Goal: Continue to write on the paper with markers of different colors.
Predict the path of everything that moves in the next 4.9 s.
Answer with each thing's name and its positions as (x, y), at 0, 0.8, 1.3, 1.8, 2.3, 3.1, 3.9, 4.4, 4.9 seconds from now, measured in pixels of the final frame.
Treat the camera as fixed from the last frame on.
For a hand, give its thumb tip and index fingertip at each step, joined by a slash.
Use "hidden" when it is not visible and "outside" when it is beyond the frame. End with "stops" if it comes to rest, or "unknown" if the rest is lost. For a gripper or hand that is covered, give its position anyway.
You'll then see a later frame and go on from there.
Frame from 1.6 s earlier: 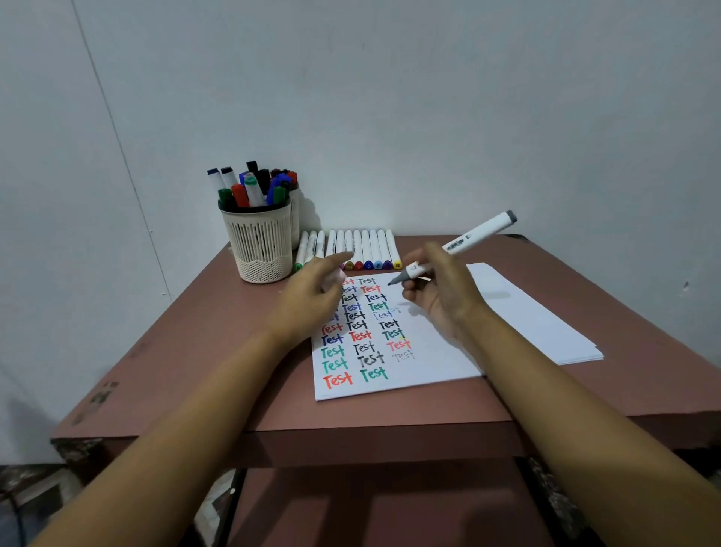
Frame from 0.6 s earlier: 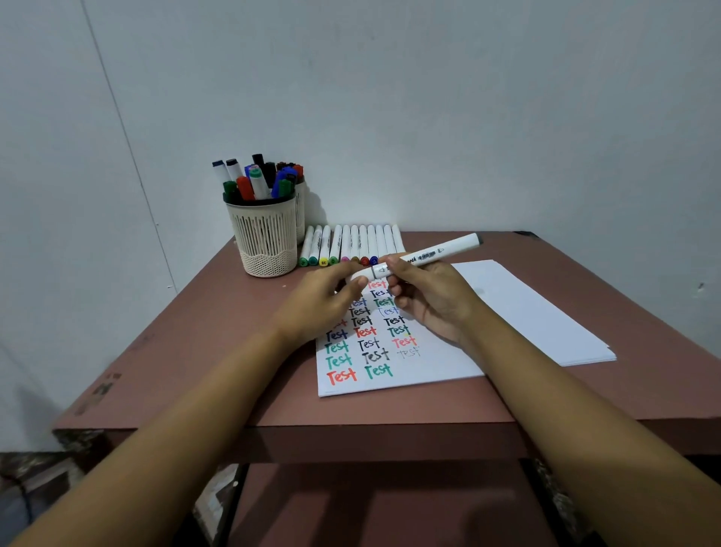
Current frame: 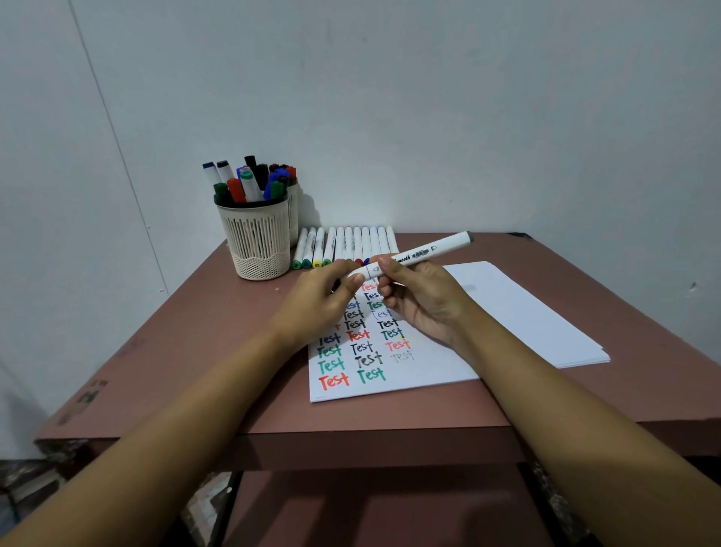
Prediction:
white marker with gray end: (410, 257) (247, 132) (251, 156) (257, 169) (261, 181) stops
white marker with yellow end: (392, 241) (392, 241) (392, 241) (392, 241) (392, 241) (422, 222) (408, 259) (409, 259) (456, 259)
left hand: (364, 272)/(368, 271) (226, 86)/(219, 71) (247, 131)/(238, 117) (303, 193)/(298, 179) (338, 286)/(335, 286) (333, 269)/(328, 250) (367, 279)/(366, 264) (373, 280)/(367, 258) (317, 271)/(322, 246)
right hand: (376, 259)/(369, 265) (390, 289)/(387, 294) (387, 289)/(383, 281) (387, 290)/(384, 283) (407, 248)/(412, 266) (443, 226)/(440, 230) (389, 251)/(383, 268) (397, 248)/(387, 264) (392, 264)/(406, 273)

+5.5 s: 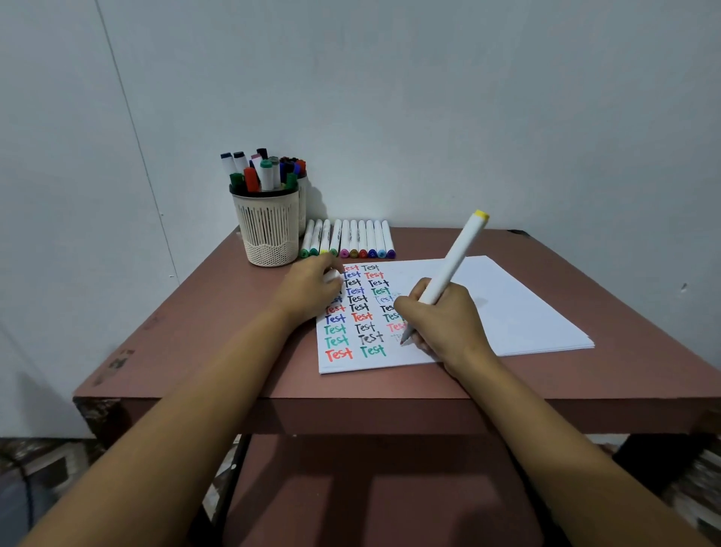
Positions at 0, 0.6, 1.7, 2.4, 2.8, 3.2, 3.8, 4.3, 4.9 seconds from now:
white marker with yellow end: (445, 274) (444, 276) (456, 269) (459, 271) (446, 270) (453, 270) (486, 239) (443, 234) (418, 240)
white cap of yellow marker: (331, 275) (331, 276) (331, 277) (332, 276) (331, 276) (332, 276) (340, 257) (357, 268) (358, 261)
left hand: (338, 275)/(343, 266) (338, 275)/(343, 269) (339, 276)/(344, 270) (338, 277)/(343, 270) (338, 277)/(343, 270) (339, 275)/(344, 269) (349, 251)/(348, 242) (371, 266)/(363, 257) (372, 259)/(373, 262)
right hand: (401, 303)/(412, 313) (399, 303)/(411, 311) (412, 295)/(424, 309) (417, 295)/(425, 310) (416, 297)/(426, 311) (417, 295)/(427, 309) (424, 231)/(442, 261) (401, 243)/(399, 248) (382, 241)/(381, 250)

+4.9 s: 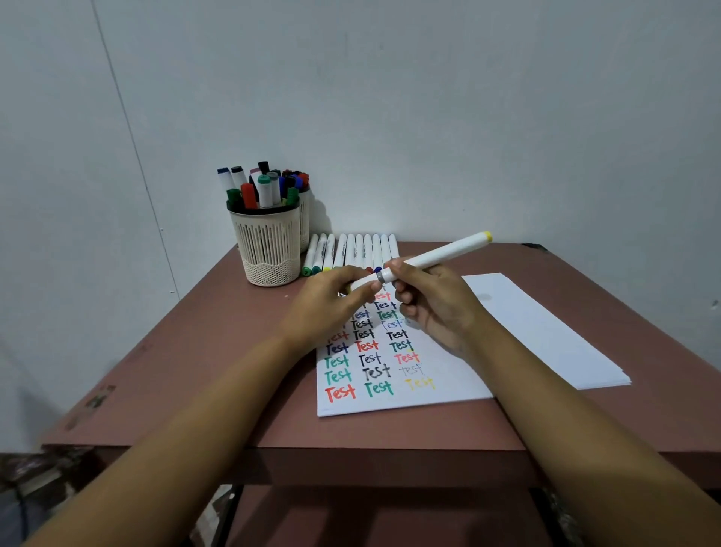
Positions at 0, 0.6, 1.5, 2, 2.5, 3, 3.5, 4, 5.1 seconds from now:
white marker with yellow end: (428, 259) (423, 266) (308, 195) (254, 153) (292, 186) stops
white marker with purple end: (393, 248) (393, 248) (393, 248) (393, 248) (393, 248) (393, 248) (393, 248) (423, 231) (419, 262)
left hand: (378, 281)/(379, 284) (387, 286)/(378, 273) (301, 157)/(295, 149) (246, 116)/(223, 87) (277, 161)/(275, 156) (354, 288)/(349, 275) (354, 288)/(352, 274) (352, 271)/(347, 252) (392, 280)/(381, 282)
right hand: (388, 262)/(387, 272) (385, 268)/(390, 281) (396, 303)/(393, 299) (392, 301)/(388, 288) (392, 300)/(389, 288) (400, 279)/(402, 293) (395, 266)/(403, 270) (447, 227)/(449, 232) (406, 258)/(412, 270)

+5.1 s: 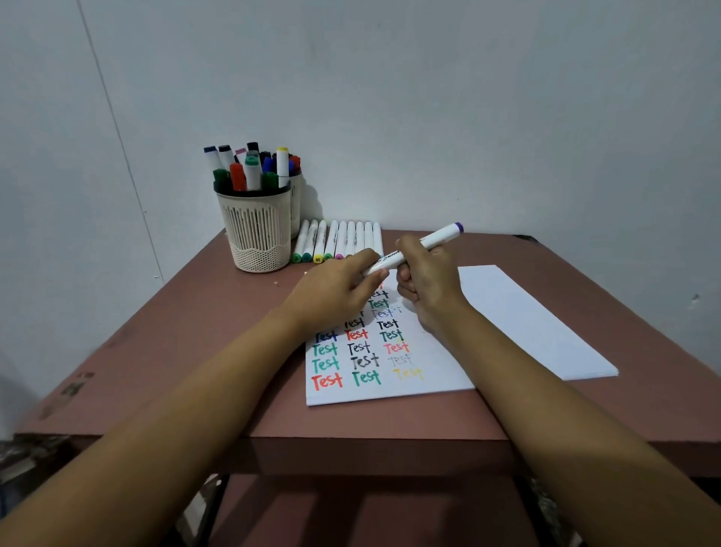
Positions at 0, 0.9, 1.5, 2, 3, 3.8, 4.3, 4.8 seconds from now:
white marker with purple end: (412, 250) (438, 231) (426, 233) (426, 233) (427, 231) (432, 231) (432, 228) (440, 230)
left hand: (384, 269)/(373, 270) (316, 247)/(327, 235) (323, 250)/(329, 242) (324, 250)/(331, 245) (326, 250)/(333, 246) (326, 251)/(333, 247) (327, 251)/(333, 247) (332, 252)/(334, 243)
right hand: (399, 247)/(405, 258) (401, 239)/(401, 242) (390, 258)/(394, 256) (391, 257)/(397, 258) (391, 254)/(401, 255) (398, 251)/(408, 254) (400, 249)/(410, 252) (406, 248)/(415, 250)

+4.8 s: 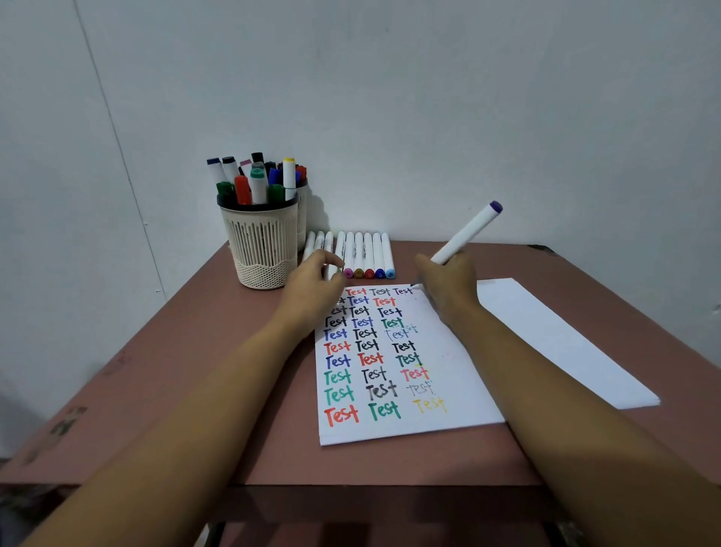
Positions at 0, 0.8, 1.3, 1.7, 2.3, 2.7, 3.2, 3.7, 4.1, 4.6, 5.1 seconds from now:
white marker with purple end: (456, 244) (461, 249) (441, 255) (437, 259) (371, 243) (267, 142) (262, 145) (270, 162) (275, 175) stops
white marker with light blue end: (388, 255) (388, 255) (388, 255) (388, 255) (388, 255) (388, 255) (388, 255) (388, 255) (388, 255) (390, 249) (412, 231)
white cap of purple marker: (331, 271) (368, 282) (377, 282) (383, 282) hidden hidden hidden hidden hidden hidden hidden
left hand: (342, 268)/(343, 258) (379, 285)/(374, 275) (387, 283)/(389, 276) (387, 283)/(389, 283) (332, 231)/(333, 227) (242, 97)/(231, 69) (255, 109)/(250, 89) (296, 163)/(297, 154) (342, 275)/(344, 275) (346, 284)/(348, 279) (346, 265)/(343, 249)
right hand: (419, 261)/(429, 264) (412, 261)/(412, 264) (391, 267)/(394, 273) (392, 270)/(392, 277) (454, 238)/(430, 256) (415, 292)/(412, 292) (413, 290)/(410, 285) (412, 292)/(411, 286) (410, 269)/(414, 284) (397, 264)/(402, 268) (454, 223)/(449, 229)

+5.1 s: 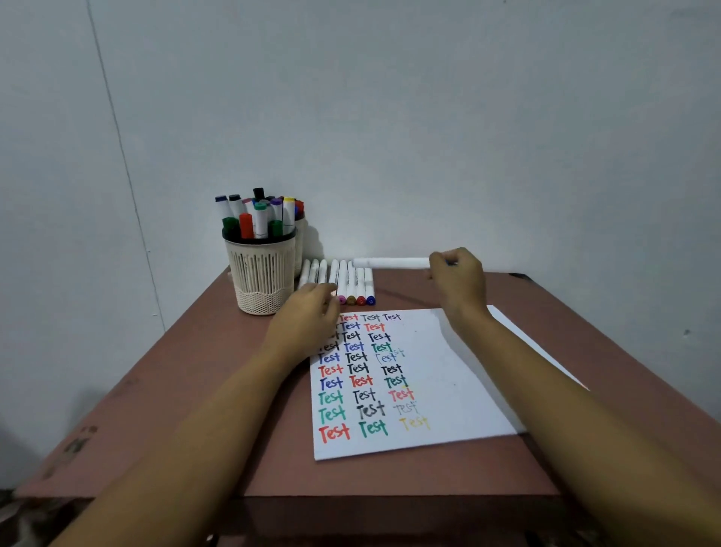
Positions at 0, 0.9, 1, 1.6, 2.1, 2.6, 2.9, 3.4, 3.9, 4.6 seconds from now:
white marker with light blue end: (400, 263) (413, 288) (413, 286) (456, 274) (440, 284) (434, 287) (436, 286) (435, 284) (441, 282) (442, 282)
left hand: (339, 293)/(337, 278) (388, 304)/(377, 304) (388, 304)/(377, 304) (324, 277)/(343, 284) (322, 290)/(317, 277) (325, 291)/(323, 285) stops
right hand: (437, 256)/(433, 261) (395, 276)/(399, 300) (393, 277)/(398, 299) (442, 254)/(439, 266) (404, 301)/(411, 301) (401, 304)/(404, 302) (402, 302)/(407, 302) (402, 302)/(410, 302) (408, 302)/(416, 304) (409, 300)/(417, 302)

